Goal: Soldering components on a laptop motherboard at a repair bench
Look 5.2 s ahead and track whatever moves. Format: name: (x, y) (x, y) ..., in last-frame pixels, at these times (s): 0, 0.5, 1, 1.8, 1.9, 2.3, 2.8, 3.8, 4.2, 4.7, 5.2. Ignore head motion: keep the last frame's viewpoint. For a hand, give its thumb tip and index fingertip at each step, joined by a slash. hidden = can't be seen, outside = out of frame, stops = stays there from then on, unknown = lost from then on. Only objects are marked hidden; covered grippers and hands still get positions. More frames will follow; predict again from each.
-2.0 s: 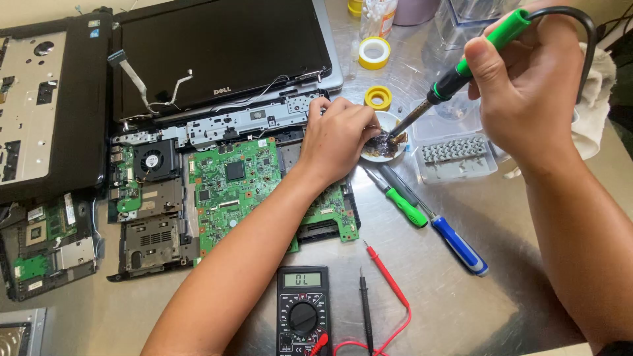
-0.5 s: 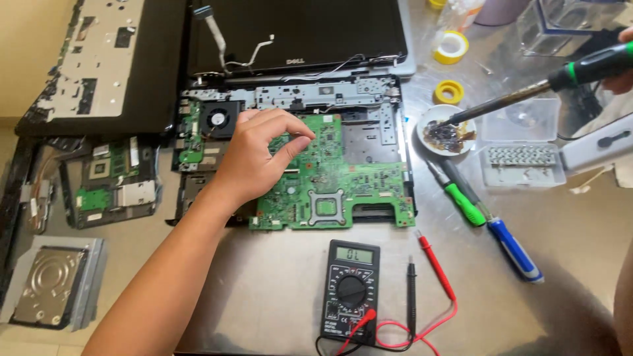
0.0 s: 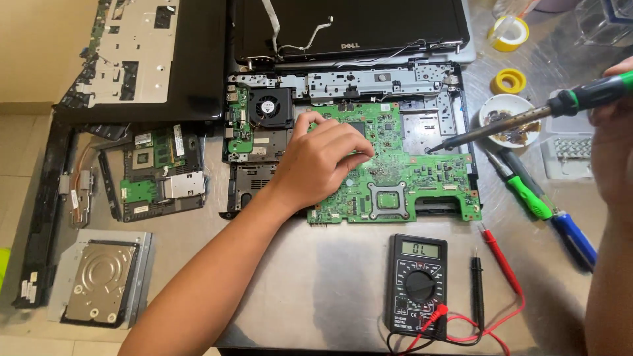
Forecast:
green and black soldering iron: (568, 102) (547, 143) (517, 159) (509, 153) (509, 154) (505, 157) (502, 159) stops
left hand: (366, 151)/(366, 156) (364, 157)/(362, 165) (359, 155)/(359, 160) (366, 161)/(362, 162) stops
right hand: (631, 89)/(611, 81) (611, 156)/(610, 132) (598, 179)/(568, 142) (611, 141)/(599, 125) (608, 143)/(583, 133) (593, 143)/(561, 140) (594, 145)/(556, 143) (600, 149)/(566, 141) (601, 149)/(564, 142) (603, 146)/(563, 142) (598, 151)/(566, 144)

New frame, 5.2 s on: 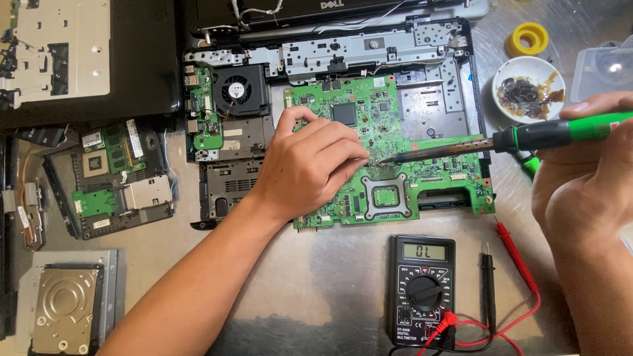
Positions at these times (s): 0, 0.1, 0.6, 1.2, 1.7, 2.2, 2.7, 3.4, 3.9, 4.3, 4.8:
right hand: (630, 125)/(589, 118) (631, 125)/(591, 118) outside/(588, 118) outside/(590, 118) outside/(589, 118) outside/(586, 120) outside/(591, 118) outside/(594, 115) (632, 120)/(602, 109) (632, 120)/(616, 103) (632, 117)/(615, 101)

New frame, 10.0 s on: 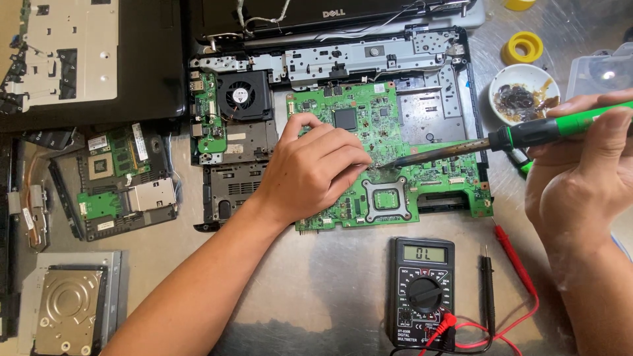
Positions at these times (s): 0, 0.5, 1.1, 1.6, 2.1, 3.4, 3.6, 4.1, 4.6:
right hand: (626, 115)/(603, 101) (615, 105)/(601, 98) (597, 95)/(586, 104) (596, 96)/(585, 105) (599, 95)/(586, 108) (597, 95)/(587, 105) stops

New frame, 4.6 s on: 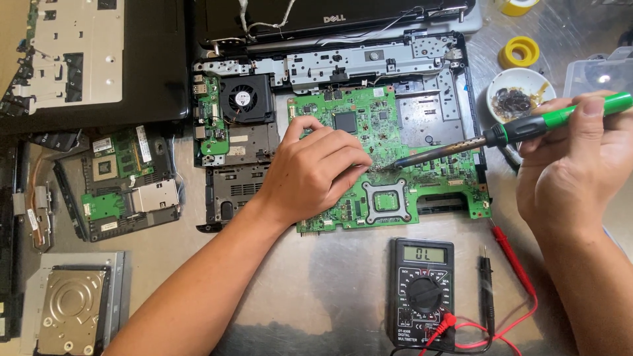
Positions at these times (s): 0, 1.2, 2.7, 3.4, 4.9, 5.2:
green and black soldering iron: (502, 133) (496, 134) outside outside outside outside
right hand: (595, 99)/(584, 107) (584, 101)/(579, 108) outside outside outside outside

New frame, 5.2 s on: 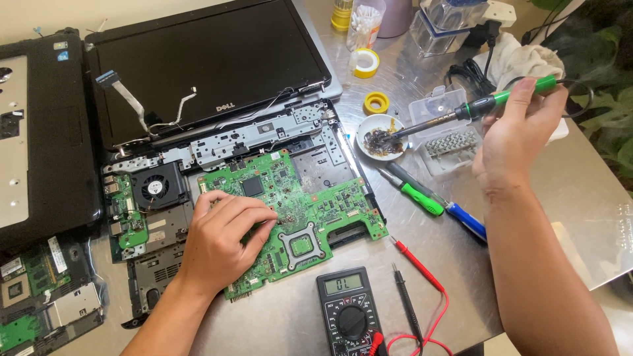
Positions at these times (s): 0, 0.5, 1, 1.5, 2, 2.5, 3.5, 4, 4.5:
green and black soldering iron: (470, 110) (467, 110) (466, 108) (462, 109) (468, 108) (465, 107) (463, 107) (466, 108) (457, 114)
right hand: (531, 79)/(527, 90) (526, 80)/(524, 87) (528, 81)/(520, 80) (521, 82)/(515, 79) (527, 80)/(522, 77) (525, 80)/(528, 57) (522, 79)/(522, 61) (527, 82)/(522, 77) (505, 79)/(514, 86)

